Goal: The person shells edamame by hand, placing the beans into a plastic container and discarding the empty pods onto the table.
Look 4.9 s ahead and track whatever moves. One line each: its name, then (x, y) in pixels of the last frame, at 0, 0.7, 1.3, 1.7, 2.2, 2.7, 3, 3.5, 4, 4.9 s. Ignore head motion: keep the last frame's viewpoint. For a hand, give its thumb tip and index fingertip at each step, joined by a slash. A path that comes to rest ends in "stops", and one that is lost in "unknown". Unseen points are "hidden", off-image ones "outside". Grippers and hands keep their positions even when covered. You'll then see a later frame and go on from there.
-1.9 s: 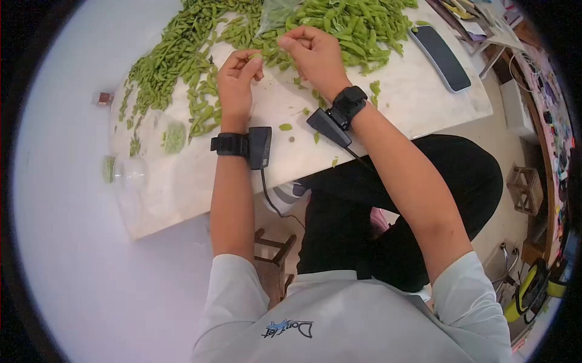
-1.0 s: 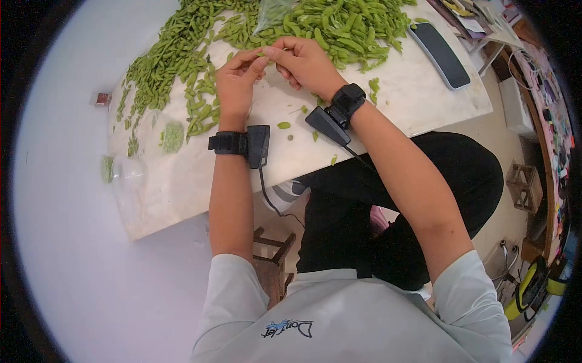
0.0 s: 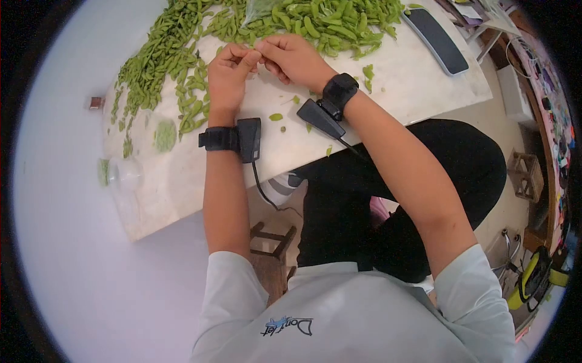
left hand: (259, 53)/(254, 57) (257, 60)/(252, 61) (251, 53)/(248, 54) (245, 49)/(244, 41) (245, 46)/(246, 38) (245, 47)/(249, 41) (264, 53)/(260, 40) (265, 57)/(260, 47) (266, 60)/(259, 50) (230, 43)/(246, 47)
right hand: (257, 46)/(264, 68) (258, 57)/(260, 69) (256, 51)/(257, 65) (256, 47)/(261, 51) (374, 51)/(382, 47) (355, 42)/(367, 44) (266, 42)/(268, 51) (266, 51)/(270, 61) (266, 54)/(278, 66) (265, 54)/(277, 60)

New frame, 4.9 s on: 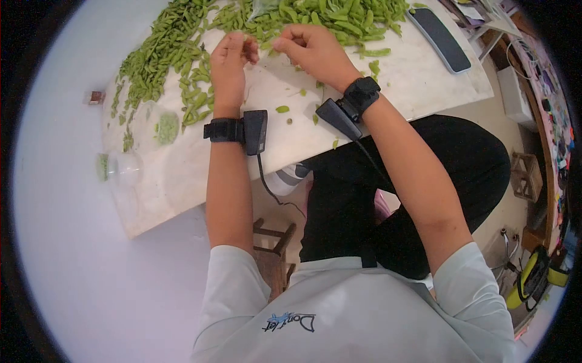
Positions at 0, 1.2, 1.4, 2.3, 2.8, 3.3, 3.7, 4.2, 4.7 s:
green edamame pod: hidden hidden hidden (287, 23) (287, 39) (287, 46) (293, 33) hidden hidden
left hand: (240, 34)/(254, 39) (200, 75)/(198, 62) (209, 45)/(207, 29) (270, 20)/(274, 11) (276, 34)/(278, 29) (272, 34)/(281, 34) (278, 31)/(285, 30) (298, 36)/(297, 27) (287, 27)/(287, 29)
right hand: (275, 45)/(286, 52) (320, 35)/(306, 37) (323, 35)/(309, 38) (301, 25)/(300, 45) (296, 37)/(299, 54) (293, 47)/(300, 54) (296, 36)/(303, 49) (308, 38)/(317, 51) (306, 41)/(318, 52)

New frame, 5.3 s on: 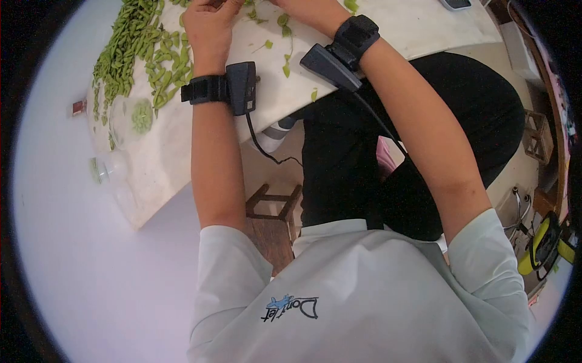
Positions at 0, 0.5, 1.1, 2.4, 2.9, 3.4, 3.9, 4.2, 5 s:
left hand: outside outside outside outside outside outside outside outside (110, 96)/(105, 84)

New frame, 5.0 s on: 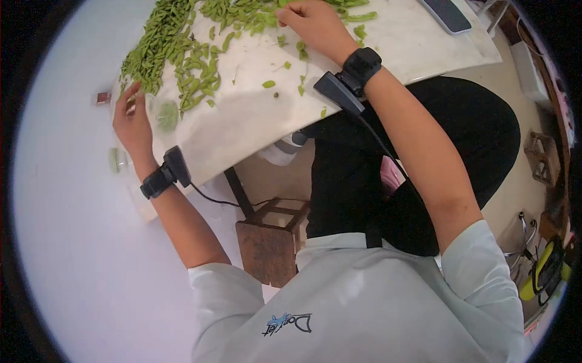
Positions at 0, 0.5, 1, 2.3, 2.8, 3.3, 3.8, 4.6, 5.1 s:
left hand: (144, 92)/(140, 81) (268, 12)/(270, 5) (280, 10)/(281, 4) (256, 7)/(267, 18) (258, 8)/(267, 19) (263, 9)/(268, 20) (265, 10)/(269, 15) (261, 10)/(269, 1) (261, 14)/(268, 4)
right hand: (283, 12)/(305, 24) (281, 5)/(290, 22) (287, 3)/outside (271, 13)/(278, 28) (272, 10)/(280, 34) (279, 7)/(284, 31) (282, 5)/(287, 31) (283, 1)/(287, 23) (280, 1)/(281, 20)

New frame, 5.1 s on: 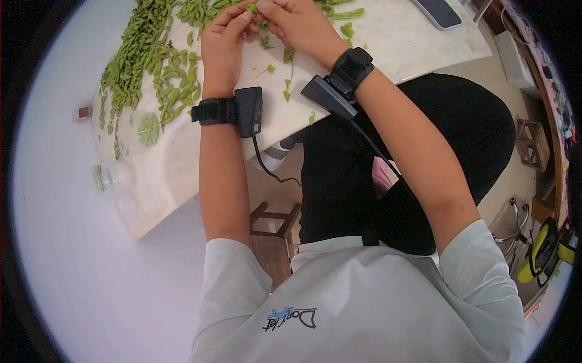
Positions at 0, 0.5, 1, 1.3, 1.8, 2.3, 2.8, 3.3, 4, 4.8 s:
left hand: (242, 16)/(250, 5) (237, 17)/(243, 10) (238, 16)/(244, 8) (240, 16)/(245, 10) (240, 20)/(244, 13) (244, 22)/(245, 15) (253, 20)/(246, 13) (254, 19)/(247, 12) (257, 20)/(253, 16) (188, 55)/(178, 50)
right hand: (263, 0)/(264, 21) (262, 1)/(262, 21) (261, 2)/(261, 22) (263, 2)/(264, 22) (261, 4)/(269, 27) (266, 6)/(271, 32) outside/(276, 27) (270, 0)/(278, 29) (267, 5)/(273, 30) (262, 3)/(280, 29)

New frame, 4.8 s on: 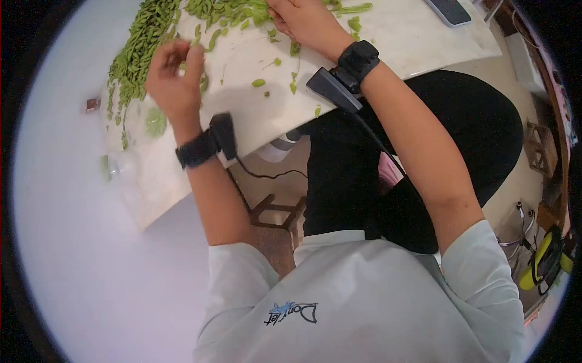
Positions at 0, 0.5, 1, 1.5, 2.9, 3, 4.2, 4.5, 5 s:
green edamame pod: hidden hidden (261, 6) hidden hidden hidden (258, 26) (256, 23) (261, 20)
left hand: (194, 48)/(184, 43) (117, 125)/(117, 122) (243, 6)/outside (240, 8)/(247, 20) (246, 9)/(245, 28) (243, 10)/(242, 29) (250, 16)/(257, 16) (246, 14)/(253, 9) (249, 18)/(246, 12)
right hand: outside/(286, 22) outside/(284, 24) outside/(275, 21) (257, 12)/(269, 31) (256, 19)/(267, 39) (258, 18)/(270, 36) (265, 21)/(283, 37) (266, 19)/(282, 35) (268, 9)/(281, 28)

